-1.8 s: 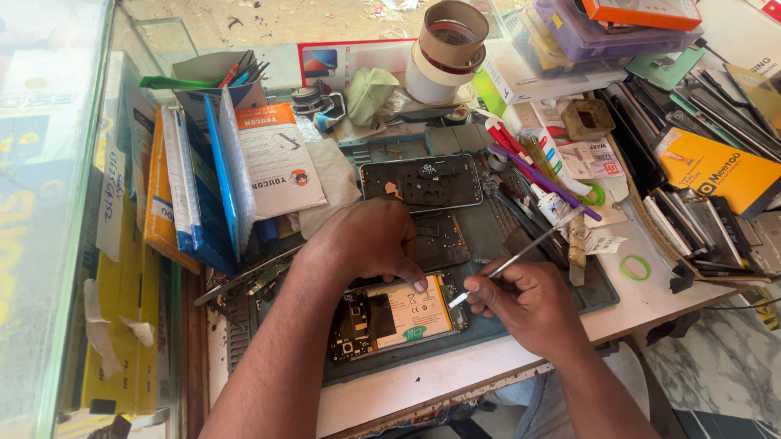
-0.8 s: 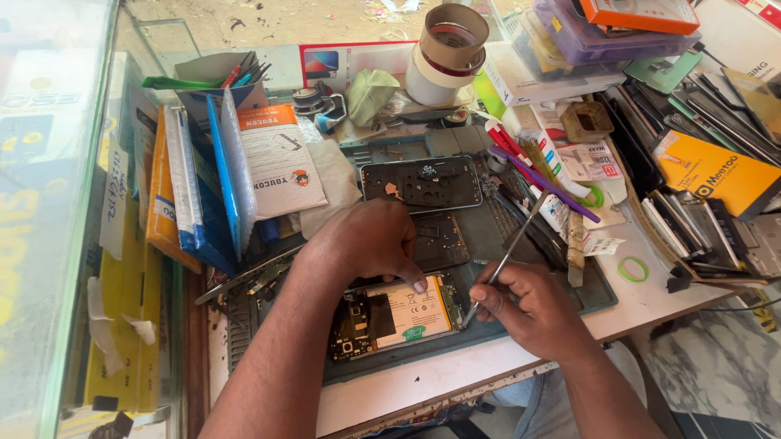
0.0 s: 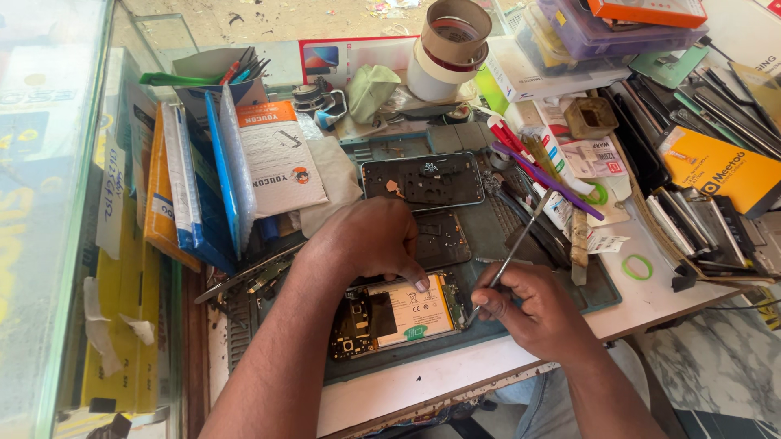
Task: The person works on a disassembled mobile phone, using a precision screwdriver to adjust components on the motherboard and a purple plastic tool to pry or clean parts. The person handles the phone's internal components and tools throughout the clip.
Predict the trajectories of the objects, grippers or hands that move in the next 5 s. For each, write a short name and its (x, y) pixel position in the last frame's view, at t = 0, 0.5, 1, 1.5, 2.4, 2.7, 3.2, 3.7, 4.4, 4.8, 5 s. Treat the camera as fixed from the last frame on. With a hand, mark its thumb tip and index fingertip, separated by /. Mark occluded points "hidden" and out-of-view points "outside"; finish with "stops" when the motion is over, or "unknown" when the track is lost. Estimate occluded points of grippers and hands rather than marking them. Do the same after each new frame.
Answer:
thin metal pry tool: (509, 259) (508, 261) (526, 247) (517, 255) (516, 255) (518, 256) (507, 260) (507, 259) (524, 254) (532, 255) (532, 255)
right hand: (475, 297)/(480, 302) (473, 304)/(477, 306) (486, 279)/(484, 279) (475, 287)/(473, 281) (473, 287)/(472, 283) (475, 287)/(475, 287) (469, 298)/(476, 300) (468, 299)/(473, 301) (490, 274)/(482, 274) (486, 273)/(478, 268) (485, 274)/(477, 270)

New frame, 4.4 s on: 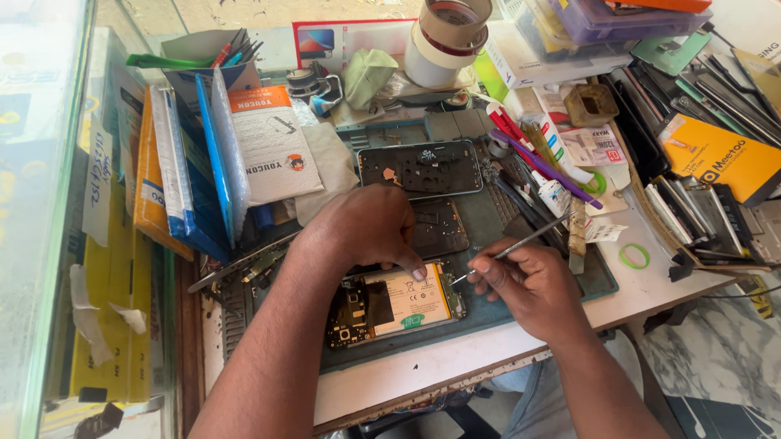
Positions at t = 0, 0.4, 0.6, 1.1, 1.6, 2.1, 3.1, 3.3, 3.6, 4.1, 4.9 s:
thin metal pry tool: (516, 245) (524, 246) (525, 246) (525, 248) (524, 248) (524, 248) (526, 251) (526, 250) (526, 249) (524, 255) (532, 249)

